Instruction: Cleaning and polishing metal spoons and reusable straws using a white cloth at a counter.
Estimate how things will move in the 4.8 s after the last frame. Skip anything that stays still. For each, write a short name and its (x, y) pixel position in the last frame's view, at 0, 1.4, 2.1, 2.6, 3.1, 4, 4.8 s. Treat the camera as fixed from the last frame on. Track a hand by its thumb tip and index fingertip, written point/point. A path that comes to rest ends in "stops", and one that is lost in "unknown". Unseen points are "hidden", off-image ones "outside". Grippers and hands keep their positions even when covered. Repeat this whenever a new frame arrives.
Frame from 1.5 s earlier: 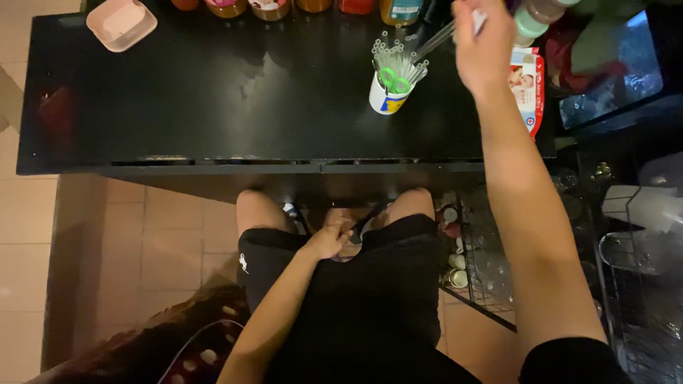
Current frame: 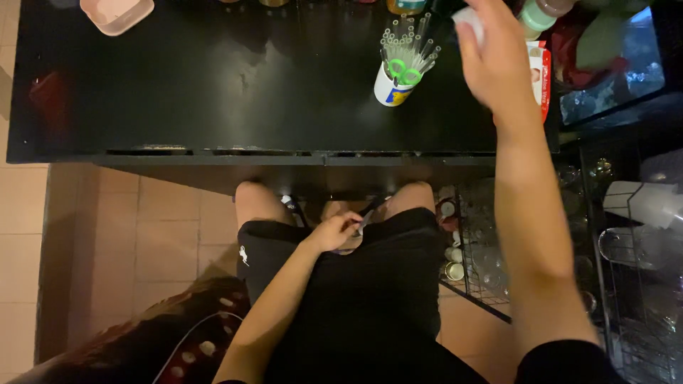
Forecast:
white mug of straws and green scissors: (396, 84) (392, 95) (441, 182) (573, 213) (447, 225) (443, 236) (630, 171)
white cloth: (467, 23) (371, 216) (365, 230) (378, 217) (424, 197) (416, 199) (455, 228)
left hand: (357, 227)/(358, 218) (371, 226)/(373, 227) (361, 236)/(363, 236) (365, 213)/(374, 209) (408, 191)/(433, 197) (408, 205)/(418, 197) (446, 230)/(455, 228)
right hand: (461, 31)/(461, 10) (403, 113)/(396, 120) (451, 209)/(438, 217) (579, 247)/(553, 250) (477, 263)/(462, 268) (455, 259)/(481, 212) (629, 173)/(671, 166)

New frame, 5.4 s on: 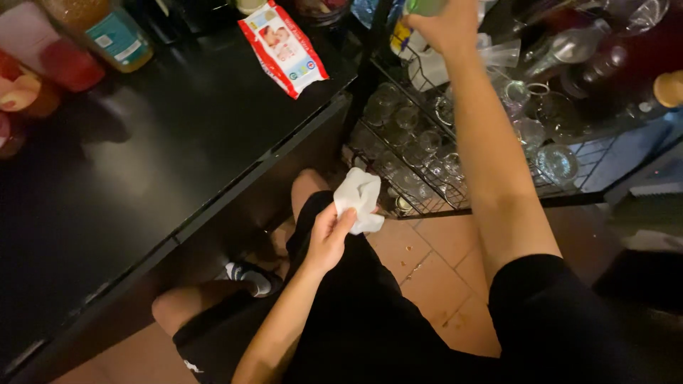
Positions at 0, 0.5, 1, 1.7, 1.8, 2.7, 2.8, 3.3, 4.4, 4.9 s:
white mug of straws and green scissors: (410, 33) (404, 47) (402, 50) (409, 36) stops
white cloth: (360, 199) (358, 204) (357, 204) (406, 195) (410, 196) (434, 204) (433, 204) (429, 201) (394, 206) (303, 235)
cut-glass cup of spoons: (559, 115) (559, 115) (559, 115) (559, 115) (559, 115) (549, 118) (549, 117) (555, 114) (500, 156) (277, 210)
left hand: (353, 212)/(364, 202) (352, 212)/(363, 200) (351, 210)/(360, 198) (402, 199)/(410, 195) (406, 199)/(414, 194) (430, 205)/(439, 201) (429, 205)/(438, 201) (423, 202)/(434, 198) (389, 210)/(399, 202) (295, 235)/(305, 224)
right hand: (411, 19)/outside (402, 30)/(426, 23) (402, 45)/(422, 32) (522, 146)/(525, 115) (559, 143)/(572, 104) (542, 145)/(546, 94) (546, 148)/(549, 96) (552, 142)/(562, 86) (509, 185)/(523, 107) (305, 208)/(255, 176)

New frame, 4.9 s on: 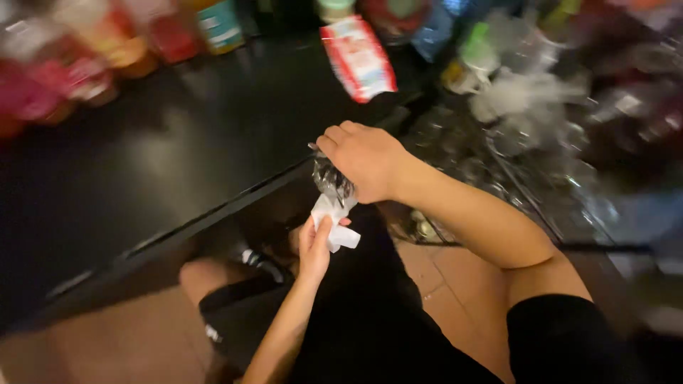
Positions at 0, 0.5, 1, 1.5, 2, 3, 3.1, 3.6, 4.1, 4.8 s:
white cloth: (334, 221) (299, 232) (289, 227) (334, 214) (328, 218) (321, 200) (321, 197) (327, 210) (345, 200) (331, 200)
cut-glass cup of spoons: (334, 179) (220, 157) (190, 164) stops
small metal spoon: hidden hidden hidden hidden hidden (152, 136) (124, 138) (308, 219) (328, 218) (322, 215)
left hand: (327, 218)/(338, 212) (301, 237)/(308, 234) (294, 233)/(301, 231) (319, 236)/(321, 230) (307, 228)/(315, 227) (120, 135)/(128, 151) (87, 149)/(100, 172) (284, 234)/(293, 241) (313, 234)/(316, 238) (312, 234)/(315, 238)
right hand: (357, 186)/(324, 144) (246, 156)/(198, 136) (240, 169)/(183, 149) (341, 213)/(336, 213) (338, 199)/(327, 203) (342, 193)/(316, 194) (341, 204)/(314, 195) (331, 206)/(317, 207) (345, 189)/(340, 189) (336, 193)/(329, 195)

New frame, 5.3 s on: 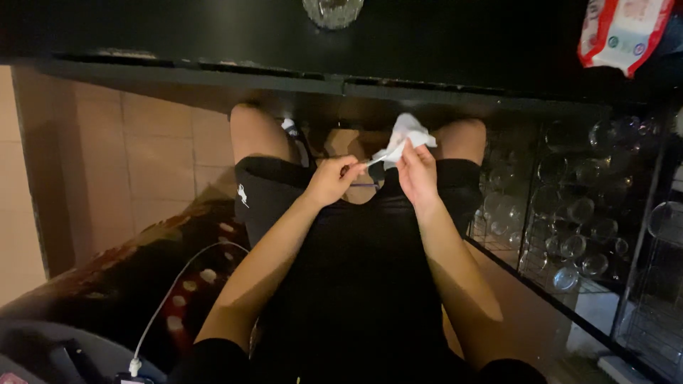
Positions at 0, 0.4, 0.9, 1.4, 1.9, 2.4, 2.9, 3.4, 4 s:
white cloth: (406, 139) (379, 141) (397, 131) (404, 138) (392, 150) (382, 145) (385, 142) (370, 147) (359, 167)
small metal spoon: (381, 158) (379, 150) (378, 153) (381, 158) (375, 154) (376, 158) (375, 160) (372, 150) (345, 153)
left hand: (361, 168)/(360, 170) (365, 168)/(360, 171) (361, 156)/(362, 171) (367, 168)/(361, 171) (362, 169)/(362, 168) (361, 174)/(364, 170) (363, 174)/(366, 171) (362, 173)/(364, 168) (330, 139)/(329, 136)
right hand: (407, 143)/(404, 141) (382, 148)/(378, 149) (400, 137)/(394, 134) (395, 136)/(397, 138) (394, 139)/(392, 149) (387, 142)/(385, 150) (385, 145)/(383, 145) (371, 154)/(368, 155) (355, 170)/(358, 171)

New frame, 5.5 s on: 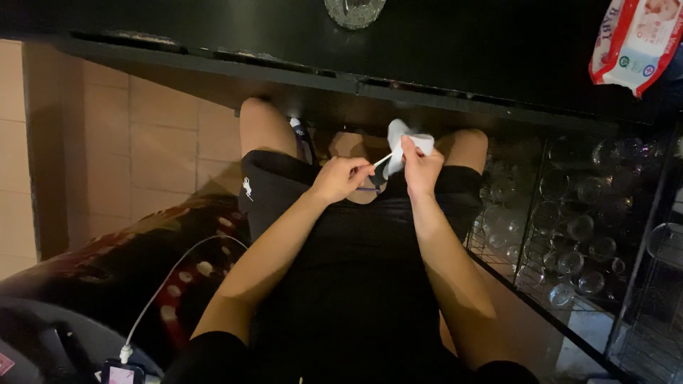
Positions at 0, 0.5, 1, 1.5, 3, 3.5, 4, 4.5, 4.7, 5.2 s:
white cloth: (404, 144) (377, 147) (398, 145) (402, 134) (401, 137) (403, 140) (399, 141) (384, 150) (402, 143) (412, 137)
small metal spoon: (386, 158) (389, 143) (391, 149) (391, 143) (384, 152) (387, 151) stops
right hand: (405, 139)/(404, 142) (379, 151)/(377, 152) (408, 138)/(402, 146) (423, 133)/(410, 130) (399, 141)/(396, 135) (410, 138)/(407, 132) (399, 143)/(398, 135) (382, 154)/(380, 146) (404, 141)/(402, 135) (413, 136)/(411, 126)

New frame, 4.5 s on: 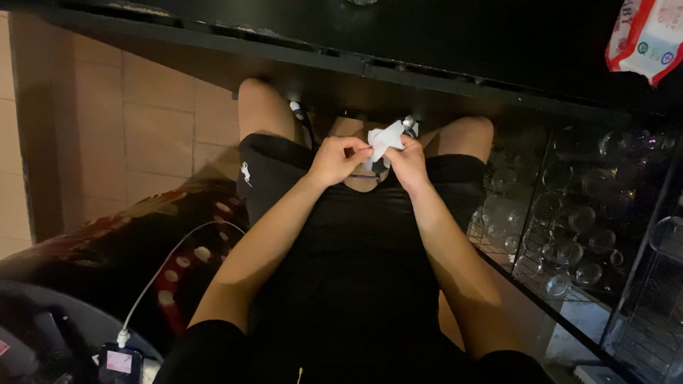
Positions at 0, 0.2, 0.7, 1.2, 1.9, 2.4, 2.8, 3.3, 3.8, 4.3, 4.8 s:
white cloth: (385, 141) (404, 133) (415, 128) (397, 130) (417, 129) (409, 128) (404, 136) (405, 130) (393, 132) (409, 131) (409, 134)
right hand: (383, 145)/(381, 137) (406, 132)/(404, 126) (415, 127)/(413, 116) (393, 137)/(396, 119) (415, 126)/(420, 107) (409, 130)/(412, 109) (406, 133)/(403, 132) (405, 130)/(404, 126) (389, 141)/(385, 140) (407, 132)/(408, 126) (409, 132)/(408, 128)

